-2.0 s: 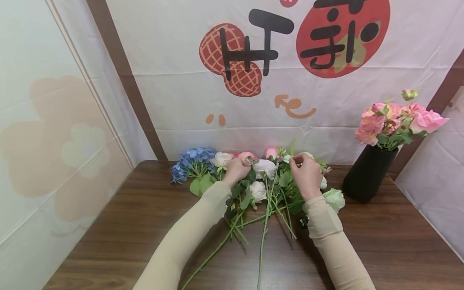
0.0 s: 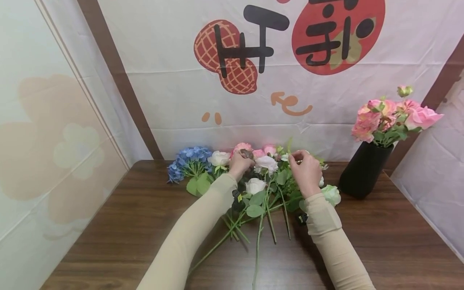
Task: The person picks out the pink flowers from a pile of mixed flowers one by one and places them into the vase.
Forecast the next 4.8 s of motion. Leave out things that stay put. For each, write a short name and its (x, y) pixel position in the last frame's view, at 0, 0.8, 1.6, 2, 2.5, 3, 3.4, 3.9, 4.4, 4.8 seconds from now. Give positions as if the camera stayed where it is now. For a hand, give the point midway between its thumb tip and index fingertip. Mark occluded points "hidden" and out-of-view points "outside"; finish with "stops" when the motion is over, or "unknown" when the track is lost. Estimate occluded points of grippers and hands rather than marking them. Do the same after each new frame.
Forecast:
pink peony stem with two blooms and a bud: (245, 152) (250, 144) (251, 154) (250, 155) (251, 148) (255, 138) (250, 133) (247, 129) (239, 124) (257, 118)
left hand: (243, 163) (242, 156) (244, 169) (245, 170) (247, 162) (247, 152) (243, 146) (239, 142) (232, 134) (242, 127)

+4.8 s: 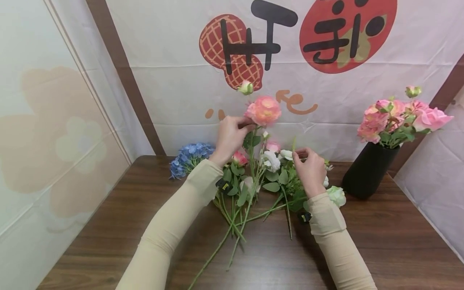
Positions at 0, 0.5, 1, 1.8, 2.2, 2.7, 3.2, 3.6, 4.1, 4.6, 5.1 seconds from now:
pink peony stem with two blooms and a bud: (262, 116) (291, 114) (284, 95) (279, 95) (278, 100) (263, 103) (246, 94) (232, 90) (235, 104) (237, 115) (242, 127)
white flower with long stem: (270, 163) (261, 154) (267, 153) (274, 151) (276, 150) (277, 161) (275, 166) stops
left hand: (247, 124) (264, 118) (260, 101) (260, 102) (256, 108) (243, 109) (232, 103) (222, 97) (230, 109) (235, 119) (240, 128)
right hand: (285, 152) (286, 152) (285, 152) (251, 164) (250, 165) (253, 174) (256, 179) (267, 161) (270, 149) (264, 145) (261, 148)

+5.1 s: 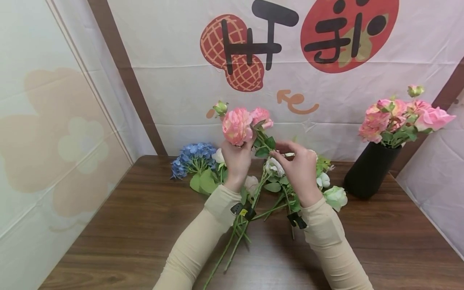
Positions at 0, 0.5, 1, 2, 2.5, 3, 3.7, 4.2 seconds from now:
pink peony stem with two blooms and a bud: (243, 127) (246, 136) (251, 134) (335, 114) (384, 107) (427, 97) (446, 83) (452, 78)
left hand: (241, 128) (241, 136) (240, 140) (202, 146) (197, 152) (192, 158) (182, 163) (176, 165)
right hand: (262, 147) (262, 152) (266, 149) (328, 131) (365, 126) (399, 112) (445, 93) (445, 89)

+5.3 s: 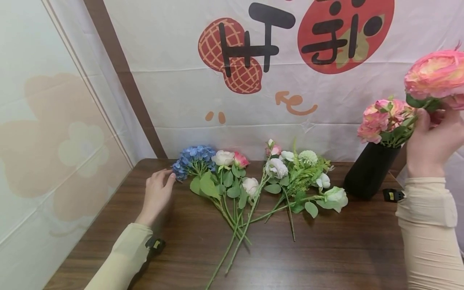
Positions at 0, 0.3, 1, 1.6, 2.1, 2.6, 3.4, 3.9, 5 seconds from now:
pink peony stem with two blooms and a bud: (436, 85) (421, 92) (415, 100) (408, 103) (419, 101) (422, 106) (409, 113) stops
left hand: (163, 173) (162, 173) (158, 174) (158, 175) (151, 177) stops
right hand: (417, 101) (406, 110) (398, 119) (404, 116) (409, 108) (402, 113) (392, 130) (394, 135) (408, 128)

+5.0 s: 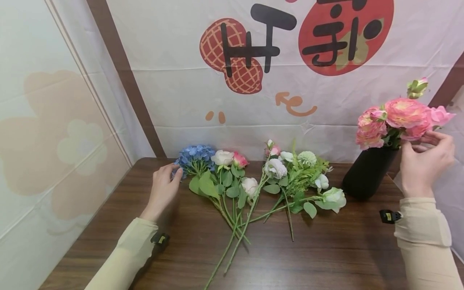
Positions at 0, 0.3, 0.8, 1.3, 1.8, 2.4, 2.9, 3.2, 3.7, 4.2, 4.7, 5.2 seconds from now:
pink rose with leafy stem: (239, 162) (239, 162) (239, 162) (239, 162) (239, 162) (239, 162) (239, 162) (239, 162) (239, 162) (245, 161) (243, 156) (235, 143)
left hand: (171, 168) (180, 163) (195, 157) (205, 155) (218, 156) (222, 159) (223, 165) (224, 163) (228, 162) (230, 164) (228, 164) (222, 156)
right hand: (406, 131) (409, 129) (371, 133) (333, 144) (309, 151) (293, 155) (286, 157) (280, 156) (276, 157) stops

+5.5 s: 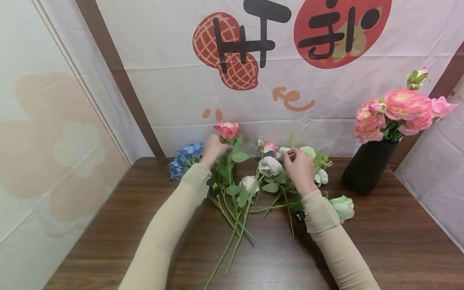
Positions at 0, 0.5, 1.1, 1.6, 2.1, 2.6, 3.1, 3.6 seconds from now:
pink rose with leafy stem: (228, 135) (225, 127) (217, 120) (210, 115) (205, 115) (216, 122) (229, 128) (234, 131)
left hand: (221, 147) (219, 136) (213, 130) (208, 124) (207, 122) (219, 124) (232, 131) (237, 132)
right hand: (275, 153) (275, 152) (274, 152) (273, 151) (268, 147) (260, 142) (259, 142) (254, 147)

